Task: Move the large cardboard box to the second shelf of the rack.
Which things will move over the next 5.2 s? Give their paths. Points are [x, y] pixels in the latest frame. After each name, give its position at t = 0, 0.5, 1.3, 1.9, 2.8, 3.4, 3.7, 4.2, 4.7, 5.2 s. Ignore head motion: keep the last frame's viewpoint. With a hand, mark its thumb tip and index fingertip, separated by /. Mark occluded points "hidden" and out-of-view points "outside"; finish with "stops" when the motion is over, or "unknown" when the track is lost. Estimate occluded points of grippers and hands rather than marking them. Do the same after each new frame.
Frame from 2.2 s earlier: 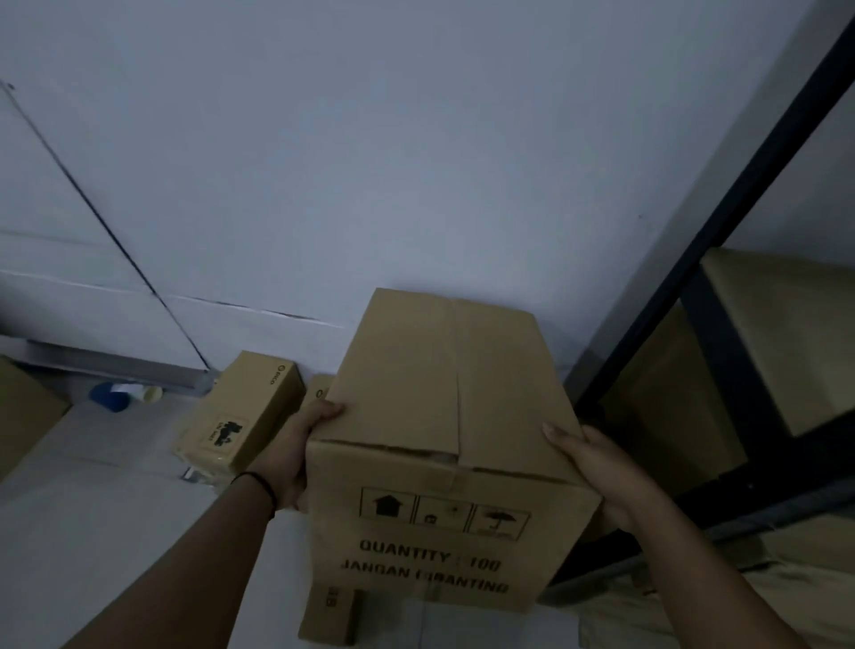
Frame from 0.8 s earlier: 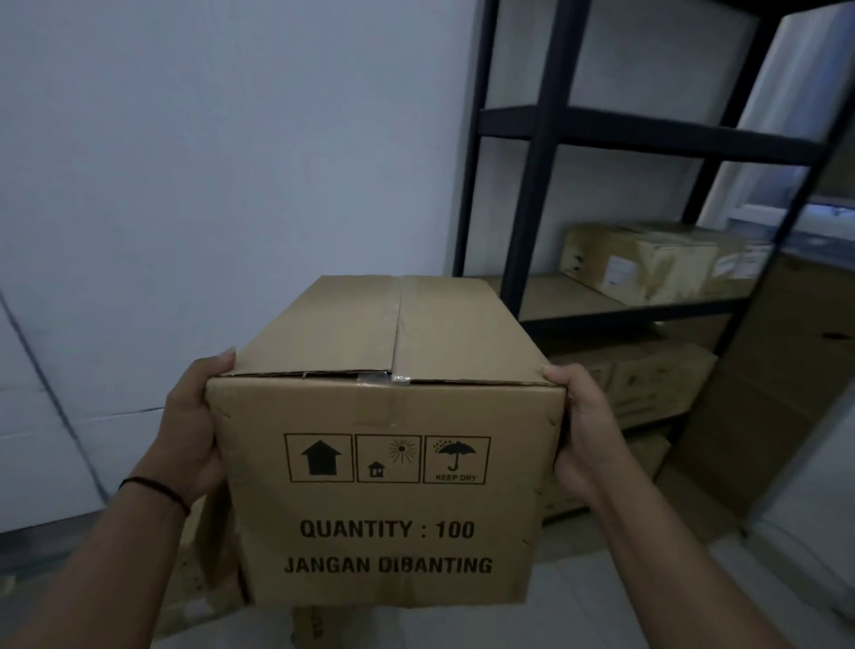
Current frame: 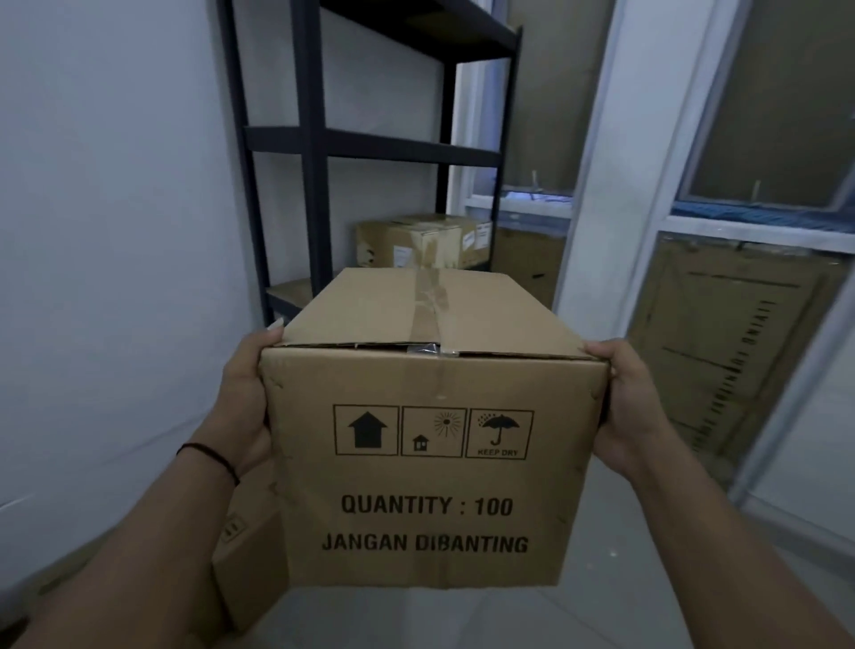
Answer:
large cardboard box printed JANGAN DIBANTING: [432, 428] [578, 421] [732, 339] [620, 298] [595, 268] [550, 254] [534, 248] [513, 238] [497, 230] [489, 237]
left hand: [285, 322]/[326, 343] [435, 279]/[475, 313] [620, 243]/[662, 255] [544, 240]/[543, 240] [554, 225]/[548, 226] [515, 214]/[512, 211] [498, 206]/[498, 206] [476, 195]/[480, 199] [455, 186]/[457, 190] [455, 185]/[448, 198]
right hand: [586, 343]/[544, 347] [799, 349]/[747, 363] outside/[847, 289] [708, 246]/[691, 249] [616, 223]/[605, 228] [562, 211]/[557, 216] [545, 207]/[542, 212] [523, 196]/[519, 203] [512, 189]/[509, 195] [502, 189]/[497, 201]

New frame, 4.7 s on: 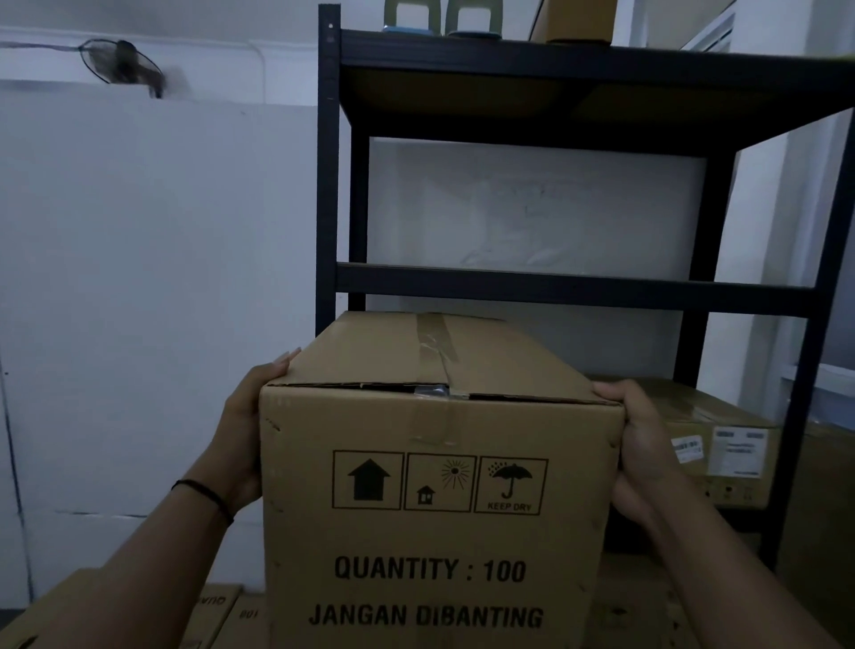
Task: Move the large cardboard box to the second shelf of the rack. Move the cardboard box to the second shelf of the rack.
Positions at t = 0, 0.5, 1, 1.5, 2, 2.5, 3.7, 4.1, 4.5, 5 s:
large cardboard box printed JANGAN DIBANTING: [438, 479] [432, 485] [416, 489] [403, 481] [424, 443] [447, 411] [444, 402] [464, 399] stops
left hand: [291, 360]/[334, 366] [299, 358]/[324, 377] [334, 410]/[310, 374] [340, 430]/[283, 366] [372, 398]/[319, 354] [399, 384]/[359, 334] [397, 406]/[364, 357] [338, 476]/[312, 440] [138, 564]/[120, 524] outside
right hand: [590, 383]/[559, 397] [576, 377]/[551, 402] [523, 392]/[562, 375] [492, 400]/[547, 362] [510, 392]/[540, 355] [516, 370]/[526, 341] [508, 392]/[529, 351] [438, 458]/[447, 437] [272, 521]/[291, 490] [55, 597]/[94, 557]

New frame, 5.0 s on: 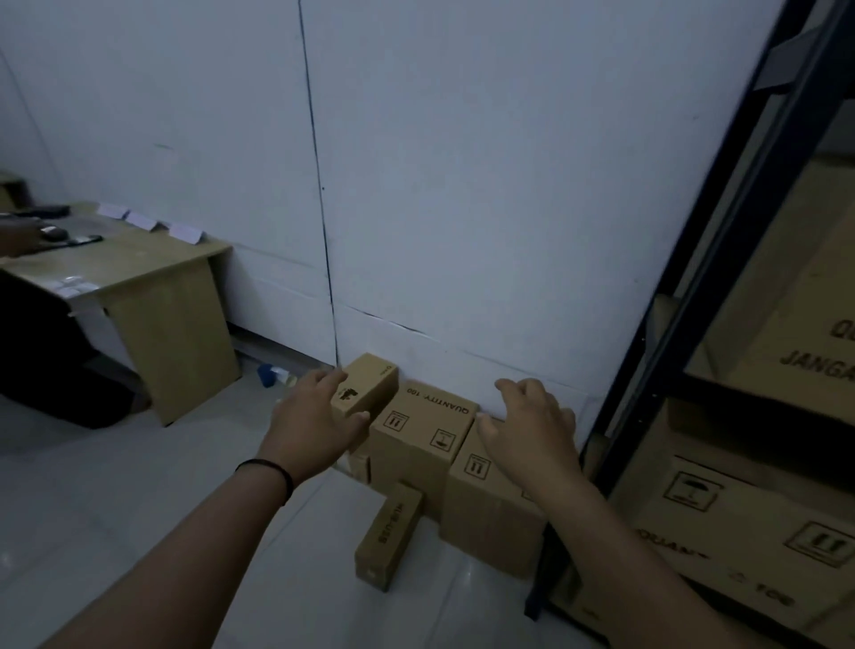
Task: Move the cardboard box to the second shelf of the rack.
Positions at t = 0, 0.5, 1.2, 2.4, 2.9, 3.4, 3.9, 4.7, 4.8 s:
medium PICO cardboard box with torn patch: [365, 387] [365, 387] [365, 387] [365, 387] [365, 387] [355, 389] [351, 370] [338, 290] [339, 278]
left hand: [368, 411]/[345, 369] [353, 354]/[341, 327] [301, 307]/[296, 293] [325, 338]/[324, 330] [330, 371]/[327, 370] [339, 369]/[342, 383] [333, 359]/[336, 359] [320, 261]/[332, 268] [316, 249]/[330, 255]
right hand: [482, 407]/[494, 378] [433, 355]/[447, 339] [369, 313]/[386, 305] [361, 350]/[377, 354] [348, 389]/[361, 393] [350, 392]/[355, 398] [348, 371]/[350, 373] [348, 265]/[351, 270] [347, 258]/[349, 262]

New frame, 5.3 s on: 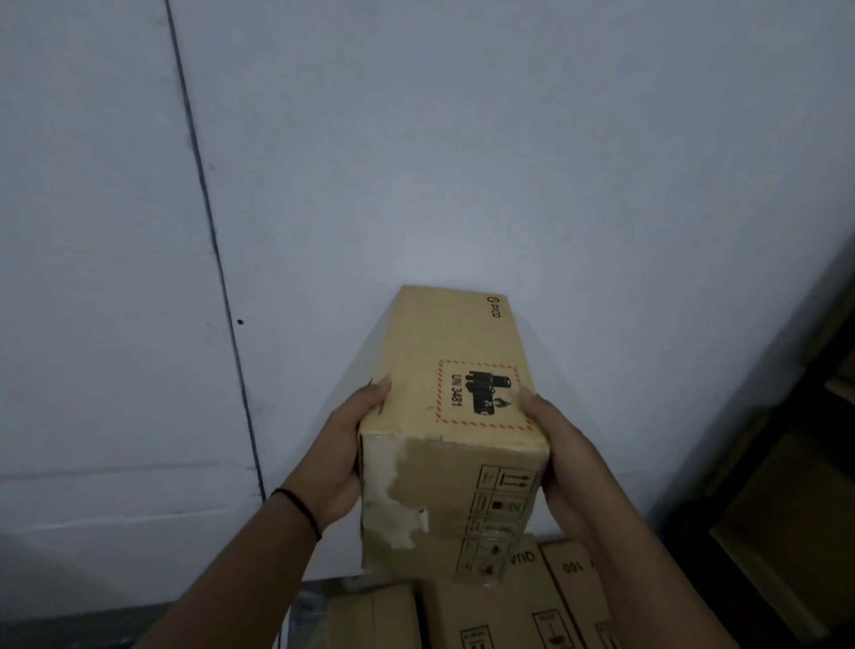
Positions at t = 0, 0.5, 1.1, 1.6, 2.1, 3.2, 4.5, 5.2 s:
medium PICO cardboard box with torn patch: [452, 428] [515, 386] hidden hidden hidden hidden outside outside
left hand: [393, 385]/[424, 384] [420, 324]/[477, 316] unknown
right hand: [521, 394]/[492, 392] [646, 354]/[612, 331] unknown

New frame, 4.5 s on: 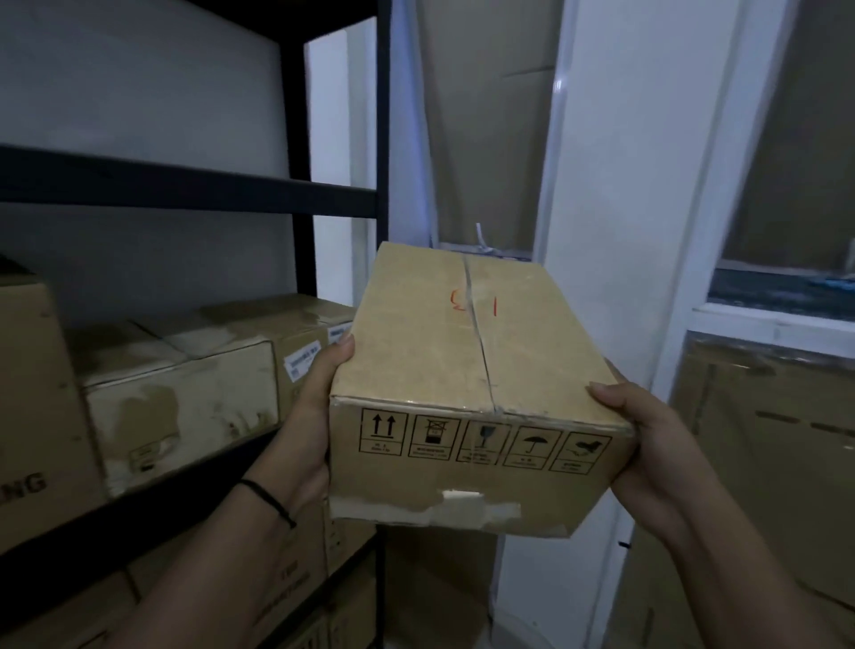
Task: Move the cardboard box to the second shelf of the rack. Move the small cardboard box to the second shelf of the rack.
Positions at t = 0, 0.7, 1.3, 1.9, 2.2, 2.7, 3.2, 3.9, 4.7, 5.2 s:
medium PICO cardboard box with torn patch: [474, 391] [401, 355] [287, 346] [282, 338] [286, 327] [255, 301] [200, 296] [176, 290] [195, 289] hidden
left hand: [354, 338]/[394, 342] [276, 334]/[323, 334] [119, 333]/[169, 321] [135, 326]/[183, 323] [249, 334]/[172, 321] [166, 292]/[118, 253] [105, 289]/[24, 228] [69, 306]/[17, 265] outside unknown
right hand: [588, 387]/[558, 350] [484, 332]/[452, 312] [372, 317]/[342, 292] [344, 301]/[319, 294] [339, 267]/[320, 284] [309, 258]/[312, 244] [255, 256]/[274, 223] [231, 255]/[239, 228] [179, 335]/[178, 301] outside

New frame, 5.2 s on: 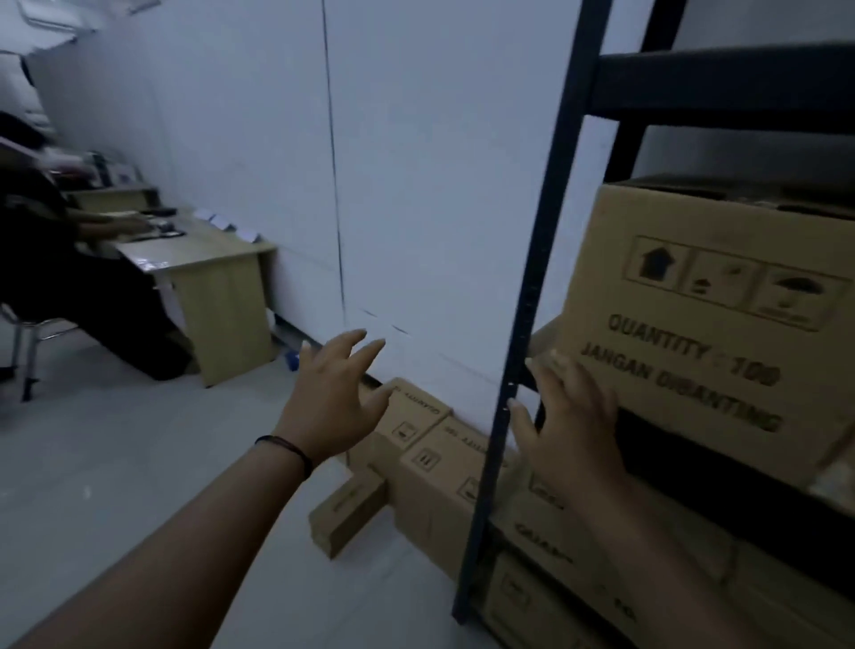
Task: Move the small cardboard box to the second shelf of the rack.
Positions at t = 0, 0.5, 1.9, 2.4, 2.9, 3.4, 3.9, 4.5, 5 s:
left hand: [393, 386]/[380, 342] [310, 390]/[308, 362] [290, 401]/[301, 391] [318, 471]/[324, 455] [329, 516]/[338, 492] [332, 516]/[340, 491] [334, 508]/[336, 482] [328, 498]/[330, 489] [315, 518]/[325, 515]
right hand: [512, 399]/[525, 367] [390, 391]/[400, 369] [322, 412]/[346, 409] [340, 486]/[358, 482] [331, 522]/[346, 521] [332, 522]/[341, 515] [314, 515]/[329, 506] [327, 512]/[351, 516] [331, 537]/[339, 540]

